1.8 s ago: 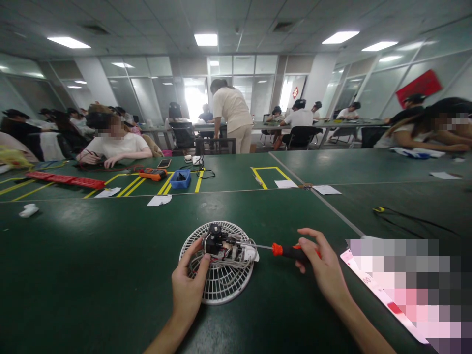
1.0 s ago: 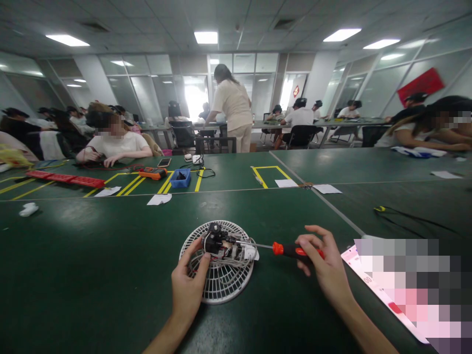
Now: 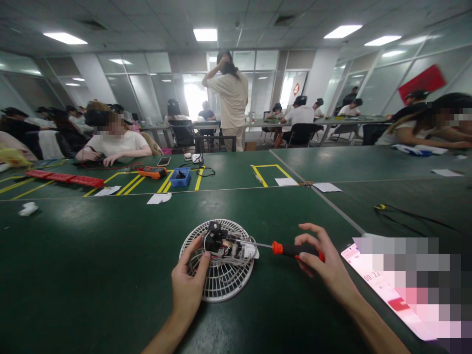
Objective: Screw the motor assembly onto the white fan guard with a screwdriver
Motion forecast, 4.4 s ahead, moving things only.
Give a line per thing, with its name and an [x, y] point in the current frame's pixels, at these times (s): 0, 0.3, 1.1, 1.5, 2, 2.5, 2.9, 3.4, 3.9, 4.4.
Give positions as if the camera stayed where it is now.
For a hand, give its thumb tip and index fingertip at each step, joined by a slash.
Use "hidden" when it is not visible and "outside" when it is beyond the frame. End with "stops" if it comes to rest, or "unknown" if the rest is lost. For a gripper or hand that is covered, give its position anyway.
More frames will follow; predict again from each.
right hand: [296, 247]/[300, 227] [297, 236]/[302, 229] [299, 241]/[303, 228] [299, 234]/[304, 232] [301, 233]/[303, 236] [303, 231]/[299, 240] [303, 233]/[299, 246] stops

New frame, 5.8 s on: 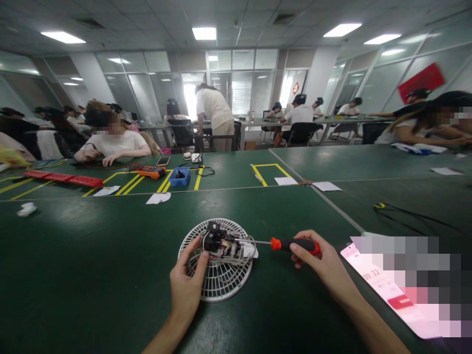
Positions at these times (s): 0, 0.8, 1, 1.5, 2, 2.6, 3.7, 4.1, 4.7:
right hand: [290, 242]/[296, 242] [302, 230]/[295, 236] [299, 233]/[297, 235] [300, 234]/[298, 235] [298, 234]/[297, 238] [304, 234]/[298, 236] [312, 240]/[304, 235] [307, 231]/[298, 239] [312, 249]/[305, 231]

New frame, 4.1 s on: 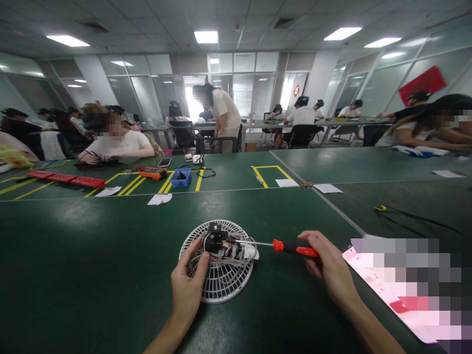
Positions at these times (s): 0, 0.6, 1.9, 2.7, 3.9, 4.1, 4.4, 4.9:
right hand: [307, 233]/[299, 240] [313, 251]/[306, 232] [310, 246]/[305, 234] [313, 252]/[306, 238] [317, 229]/[303, 232] [313, 230]/[302, 234] [311, 236]/[306, 230] [308, 233]/[300, 233]

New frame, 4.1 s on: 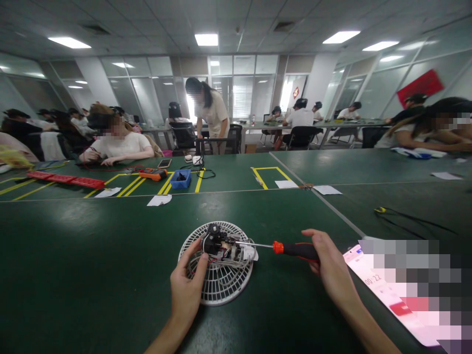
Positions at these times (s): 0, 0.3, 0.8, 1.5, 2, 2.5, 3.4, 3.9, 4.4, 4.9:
right hand: [312, 232]/[302, 236] [311, 237]/[305, 232] [308, 235]/[299, 235] [312, 257]/[305, 232] [315, 262]/[308, 235] [306, 235]/[299, 242] [301, 235]/[295, 237] [301, 246]/[303, 231] [305, 240]/[300, 227] [300, 245]/[301, 226]

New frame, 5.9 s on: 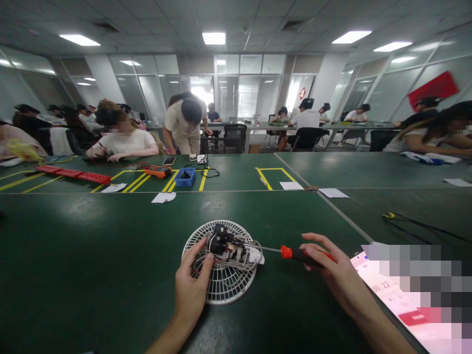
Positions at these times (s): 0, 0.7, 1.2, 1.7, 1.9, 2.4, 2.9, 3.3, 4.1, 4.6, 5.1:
right hand: [307, 242]/[302, 237] [313, 250]/[304, 231] [310, 258]/[302, 235] [308, 244]/[299, 235] [307, 253]/[304, 234] [310, 240]/[305, 233] [310, 251]/[307, 237] [319, 236]/[304, 237] [314, 237]/[306, 242] [317, 235]/[304, 243] [322, 239]/[308, 241]

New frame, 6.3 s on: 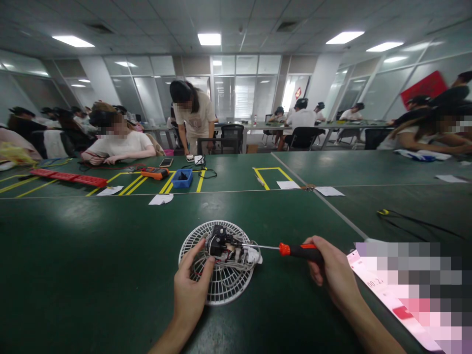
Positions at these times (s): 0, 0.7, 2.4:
left hand: [210, 257]/[202, 241] [210, 256]/[203, 241] [228, 243]/[218, 228]
right hand: [311, 233]/[302, 247] [316, 231]/[309, 243] [294, 252]/[292, 242]

